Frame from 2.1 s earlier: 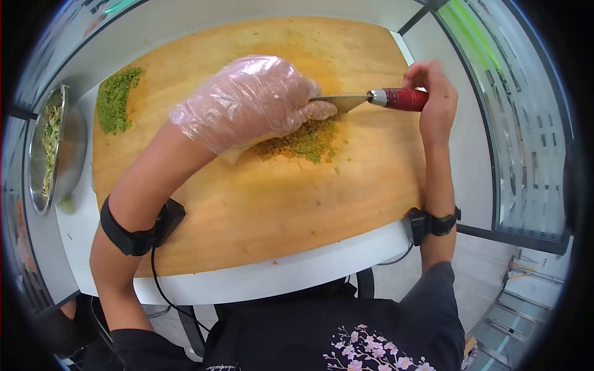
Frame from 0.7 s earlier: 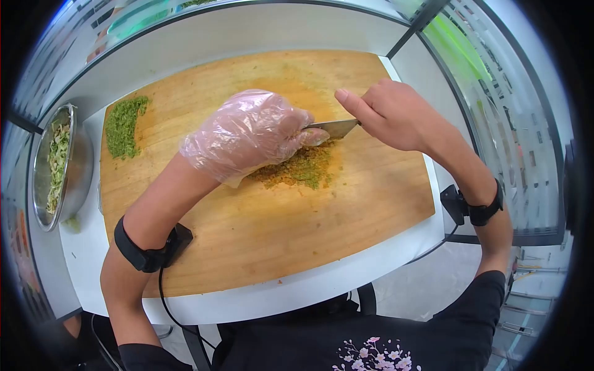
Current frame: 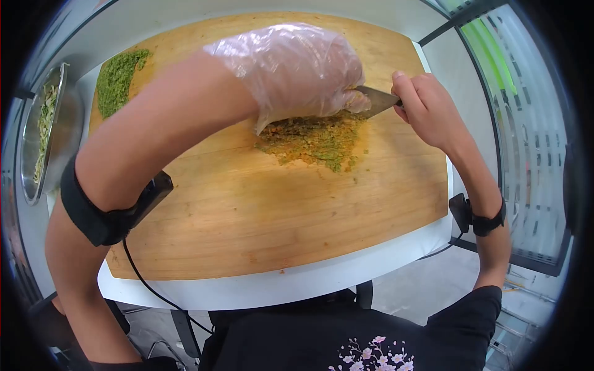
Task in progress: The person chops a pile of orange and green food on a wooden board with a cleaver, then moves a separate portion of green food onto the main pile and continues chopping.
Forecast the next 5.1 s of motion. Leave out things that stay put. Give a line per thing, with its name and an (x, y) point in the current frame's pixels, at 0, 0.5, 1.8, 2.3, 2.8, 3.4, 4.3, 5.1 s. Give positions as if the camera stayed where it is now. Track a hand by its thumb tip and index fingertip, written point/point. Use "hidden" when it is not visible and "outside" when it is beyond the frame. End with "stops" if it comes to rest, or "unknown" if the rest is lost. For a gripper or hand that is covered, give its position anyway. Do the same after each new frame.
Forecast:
cleaver with red handle: (369, 100) (361, 101) (358, 98) (358, 87) (357, 85) (350, 86) (358, 79) (346, 69)
left hand: (362, 106)/(328, 88) (350, 110)/(317, 102) (351, 104)/(315, 97) (346, 97)/(315, 87) (349, 92)/(323, 82) (345, 92)/(316, 77) (351, 93)/(305, 84) (335, 75)/(303, 65)
right hand: (394, 81)/(407, 100) (453, 63)/(444, 76) (394, 61)/(405, 90) (396, 50)/(417, 95) (404, 54)/(415, 91) (384, 58)/(398, 85) (394, 49)/(405, 85) (389, 28)/(406, 68)

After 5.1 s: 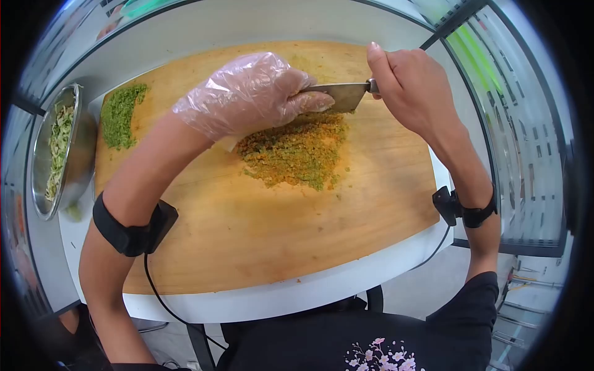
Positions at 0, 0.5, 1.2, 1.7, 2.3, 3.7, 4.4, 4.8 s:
cleaver with red handle: (334, 97) (331, 99) (334, 94) (331, 87) (338, 94) (343, 92) (329, 85) (329, 80)
left hand: (324, 105)/(297, 96) (329, 103)/(295, 97) (328, 99)/(300, 91) (326, 91)/(300, 85) (329, 94)/(299, 85) (334, 89)/(308, 80) (327, 85)/(292, 78) (323, 82)/(293, 75)
right hand: (370, 56)/(388, 89) (370, 66)/(383, 99) (373, 55)/(383, 93) (367, 38)/(386, 81) (369, 62)/(384, 94) (375, 72)/(384, 87) (374, 55)/(391, 84) (374, 57)/(385, 74)

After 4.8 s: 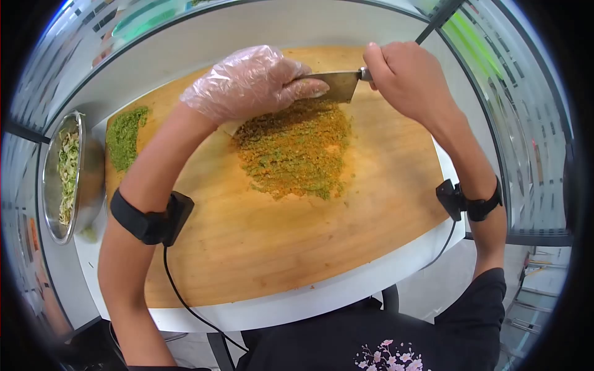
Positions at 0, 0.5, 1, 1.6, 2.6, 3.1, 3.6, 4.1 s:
cleaver with red handle: (329, 87) (324, 85) (330, 84) (346, 82) (337, 52) (327, 69) (343, 99) (343, 165)
pile of minced orange and green food: (294, 150) (294, 150) (294, 150) (294, 150) (294, 150) (295, 135) (301, 161) (314, 140)
left hand: (323, 91)/(291, 85) (319, 90)/(288, 86) (327, 83)/(302, 78) (340, 84)/(301, 76) (335, 52)/(293, 48) (326, 66)/(287, 64) (327, 103)/(288, 97) (332, 178)/(285, 170)
right hand: (372, 58)/(385, 74) (366, 52)/(382, 78) (366, 53)/(382, 79) (374, 64)/(383, 92) (372, 23)/(390, 61) (357, 40)/(377, 72) (384, 59)/(402, 101) (385, 118)/(400, 153)

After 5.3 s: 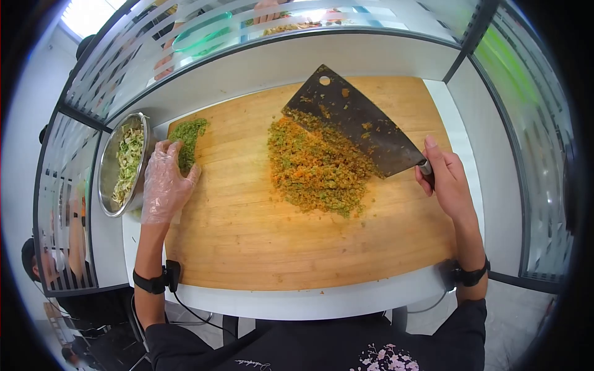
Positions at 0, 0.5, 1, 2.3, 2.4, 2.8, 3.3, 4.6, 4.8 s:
cleaver with red handle: (355, 122) (347, 139) (349, 132) (388, 95) (387, 95) (382, 97) (376, 100) (369, 106) (368, 106)
handful of minced green food: (186, 160) (188, 162) (187, 165) (325, 171) (327, 171) (329, 171) (333, 172) (322, 169) (322, 169)
left hand: (192, 166)/(177, 143) (193, 171)/(190, 150) (188, 175)/(192, 157) (311, 185)/(326, 155) (312, 193)/(327, 162) (316, 221)/(325, 163) (326, 233)/(332, 170) (187, 159)/(199, 141) (189, 164)/(197, 147)
right hand: (429, 134)/(423, 176) (420, 143)/(416, 184) (423, 138)/(417, 182) (441, 125)/(426, 163) (440, 125)/(426, 164) (438, 127)/(423, 166) (435, 128)/(422, 168) (430, 130)/(416, 172) (429, 130)/(416, 172)

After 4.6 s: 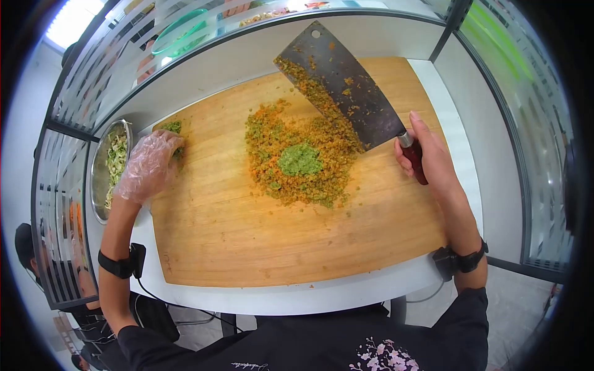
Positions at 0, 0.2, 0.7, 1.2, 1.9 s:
left hand: (169, 161)/(179, 142) (170, 166)/(177, 148) (170, 175)/(162, 152) (176, 176)/(160, 158) (175, 178)/(172, 158)

